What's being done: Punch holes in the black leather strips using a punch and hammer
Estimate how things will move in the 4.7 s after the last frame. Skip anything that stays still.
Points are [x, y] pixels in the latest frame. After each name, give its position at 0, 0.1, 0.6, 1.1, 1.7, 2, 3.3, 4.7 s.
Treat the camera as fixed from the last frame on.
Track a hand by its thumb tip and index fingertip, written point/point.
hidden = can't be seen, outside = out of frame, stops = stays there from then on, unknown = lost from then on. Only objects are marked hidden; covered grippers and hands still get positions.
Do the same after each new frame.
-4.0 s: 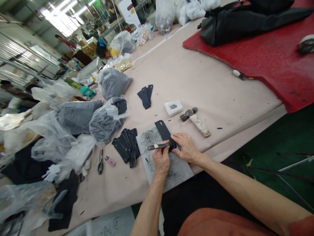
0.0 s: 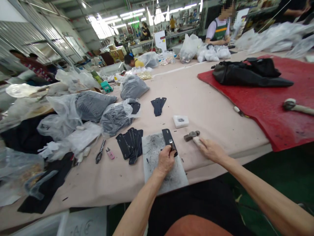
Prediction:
metal hole punch: [172, 146] [171, 147] [159, 144] [153, 151] stops
black leather strip: [169, 141] [169, 141] [169, 144] [172, 143] [172, 140] [175, 138] [164, 108] [164, 108]
left hand: [174, 152]/[175, 152] [174, 151]/[175, 151] [166, 146]/[166, 147] [157, 152]/[155, 157] [168, 154]/[168, 153] [170, 156]/[173, 153] unknown

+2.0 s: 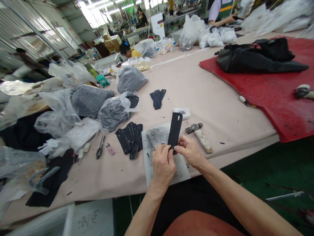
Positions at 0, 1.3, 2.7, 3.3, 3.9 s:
black leather strip: [175, 132] [163, 100] stops
black leather strip: hidden hidden hidden [188, 147] [176, 146]
right hand: [174, 148]/[176, 145] [167, 108]/[168, 110] [165, 143]/[166, 144] [180, 148]/[179, 149] [176, 141]/[175, 139]

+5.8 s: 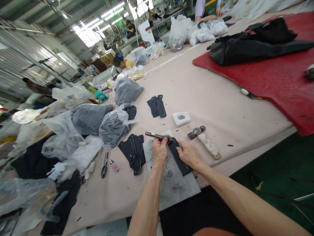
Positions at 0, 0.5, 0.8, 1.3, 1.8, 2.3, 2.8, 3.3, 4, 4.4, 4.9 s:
metal hole punch: [158, 136] [161, 140] [163, 140] [166, 137] [168, 136] [169, 135] [169, 136] [167, 137] [161, 138] [167, 138] [168, 136]
left hand: [167, 138]/[167, 137] [168, 140]/[169, 139] [169, 141]/[170, 139] [171, 140]/[171, 138] [171, 140]/[173, 138] [172, 139]/[174, 138] [172, 140]/[173, 138] [170, 139]/[172, 138] [168, 139]/[169, 139] [170, 140]/[172, 139] [170, 140]/[172, 139]

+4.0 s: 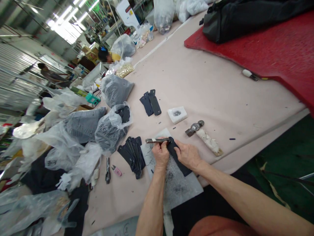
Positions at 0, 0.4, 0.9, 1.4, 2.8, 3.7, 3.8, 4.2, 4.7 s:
metal hole punch: [158, 140] [163, 140] [164, 137] [165, 137] [167, 137] [168, 136] [169, 138] [167, 136] [164, 136]
ball-peen hammer with wrapped handle: [204, 136] [204, 136] [204, 136] [204, 136] [173, 110] hidden [152, 150] [199, 129] [203, 134]
right hand: [176, 148]/[174, 141] [176, 148]/[173, 140] [176, 148]/[174, 141] [178, 150]/[176, 145] [175, 135]/[166, 101] [150, 150]/[106, 115] [168, 152]/[144, 137] [202, 135]/[201, 123] [177, 150]/[178, 150]

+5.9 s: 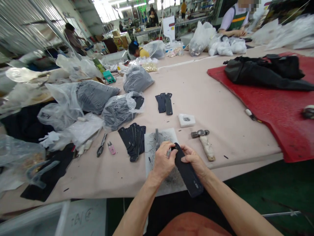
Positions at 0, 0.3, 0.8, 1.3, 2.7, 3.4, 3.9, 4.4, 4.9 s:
metal hole punch: [158, 139] [158, 139] [158, 139] [158, 139] [158, 139] [155, 138] [161, 138] [165, 143] [169, 143]
black leather strip: [187, 170] [187, 172] [190, 174] [191, 177] [176, 151] [174, 146] [173, 141] [172, 138] [173, 137]
left hand: [174, 150]/[176, 147] [178, 154]/[179, 150] [179, 153]/[181, 153] [175, 150]/[178, 152] [136, 187]/[140, 187] [159, 146]/[156, 148] [170, 145]/[169, 143] [172, 146]/[173, 145] [174, 146]/[175, 145]
right hand: [183, 161]/[178, 150] [183, 164]/[180, 153] [181, 156]/[182, 154] [182, 154]/[184, 156] [177, 141]/[176, 141] [174, 134]/[176, 135] [178, 156]/[178, 146] [177, 152]/[179, 144] [178, 151]/[178, 144]

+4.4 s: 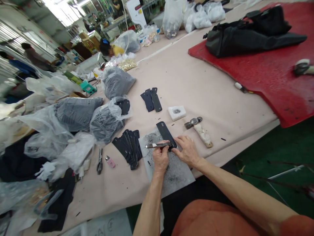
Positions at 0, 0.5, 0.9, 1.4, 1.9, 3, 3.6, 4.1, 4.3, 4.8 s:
metal hole punch: [158, 145] [162, 144] [164, 144] [167, 141] stops
ball-peen hammer with wrapped handle: [200, 130] [200, 130] [200, 130] [200, 130] [200, 130] [195, 109] [192, 103] [203, 94] [176, 132] [189, 124]
right hand: [173, 149]/[174, 140] [175, 148]/[173, 140] [175, 148]/[173, 140] [175, 148]/[173, 140] [187, 144]/[186, 135] [198, 128]/[195, 104] [194, 137]/[187, 98] [196, 142]/[178, 93] [190, 144]/[169, 129] [196, 133]/[190, 119]

